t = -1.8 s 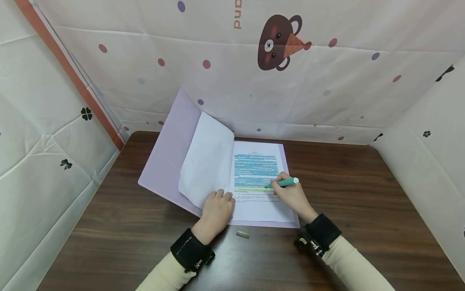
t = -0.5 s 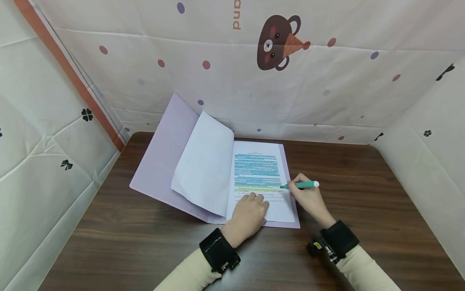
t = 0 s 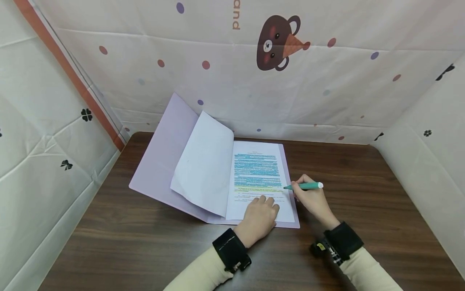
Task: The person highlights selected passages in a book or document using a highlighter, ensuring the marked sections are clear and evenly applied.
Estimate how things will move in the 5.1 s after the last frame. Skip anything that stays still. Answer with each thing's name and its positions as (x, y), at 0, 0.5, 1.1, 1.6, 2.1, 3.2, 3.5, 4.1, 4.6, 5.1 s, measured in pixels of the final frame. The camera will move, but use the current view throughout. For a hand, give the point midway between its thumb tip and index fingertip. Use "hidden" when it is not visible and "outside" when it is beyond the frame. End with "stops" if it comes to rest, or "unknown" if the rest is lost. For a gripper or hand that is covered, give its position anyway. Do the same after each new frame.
green highlighter: (305, 186) (310, 187) (311, 187) (316, 186) (318, 185) (317, 186) (317, 186) (315, 186) stops
left hand: (278, 218) (278, 218) (277, 217) (275, 213) (269, 206) (263, 183) (253, 179) (223, 170) (215, 176) (210, 183)
right hand: (297, 186) (301, 187) (303, 187) (308, 185) (310, 185) (309, 185) (308, 185) stops

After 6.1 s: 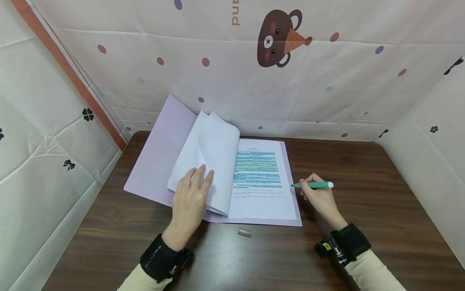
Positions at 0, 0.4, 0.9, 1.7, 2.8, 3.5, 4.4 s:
green highlighter: (315, 185) (314, 185) (313, 184) (309, 184) (302, 183) (299, 181) (286, 180)
left hand: (206, 179) (203, 180) (201, 185) (235, 195) (241, 207) (237, 211) (236, 211)
right hand: (305, 184) (305, 185) (304, 184) (300, 184) (293, 183) (289, 181) (278, 182)

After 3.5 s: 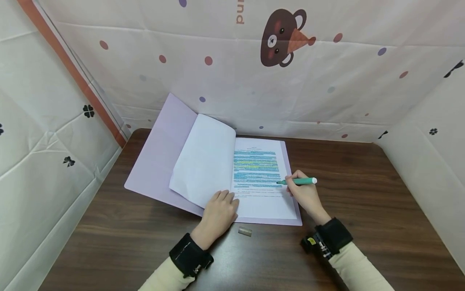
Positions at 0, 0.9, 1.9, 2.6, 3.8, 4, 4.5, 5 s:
green highlighter: (299, 181) (287, 180) (270, 182) (259, 182) stops
right hand: (290, 181) (279, 182) (264, 184) (253, 185) stops

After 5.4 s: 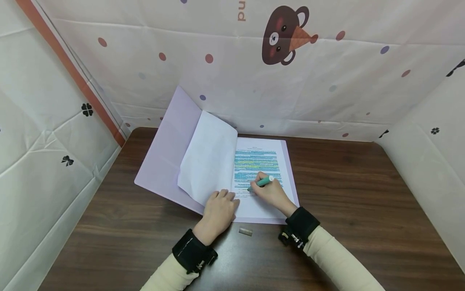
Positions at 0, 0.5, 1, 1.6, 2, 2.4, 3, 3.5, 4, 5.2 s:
green highlighter: (262, 183) (265, 183) (268, 183) (271, 183) (274, 184) (277, 183) (281, 183) (284, 183) (286, 183) (291, 184)
right hand: (256, 186) (259, 187) (262, 187) (266, 187) (269, 187) (272, 187) (275, 187) (278, 187) (280, 187) (286, 188)

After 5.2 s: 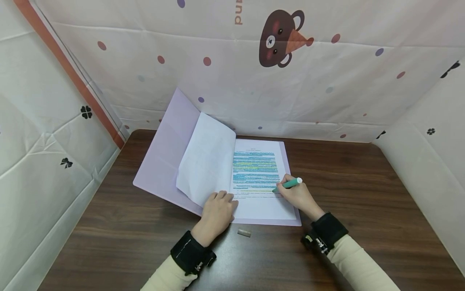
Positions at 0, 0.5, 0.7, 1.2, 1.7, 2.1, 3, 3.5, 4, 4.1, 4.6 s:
green highlighter: (289, 184) (289, 184) (289, 184) (290, 183) (294, 180) (301, 181) (318, 184) (325, 185) stops
left hand: (236, 211) (236, 211) (236, 211) (236, 211) (234, 208) (235, 210) (236, 207) (204, 195) (167, 183) (159, 180) (132, 174)
right hand: (284, 189) (284, 189) (284, 189) (283, 188) (287, 182) (293, 181) (310, 182) (316, 183) stops

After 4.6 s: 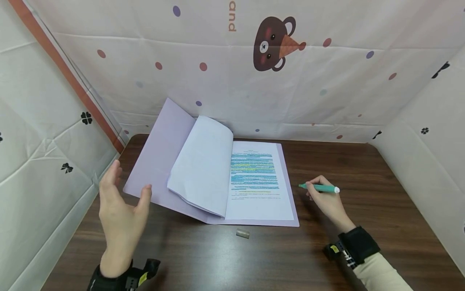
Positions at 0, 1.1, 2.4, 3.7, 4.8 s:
purple folder with printed pages: (224, 175) (224, 174) (230, 175) (245, 176) (254, 174)
left hand: (131, 176) (140, 180) (184, 174) (227, 194) (232, 204)

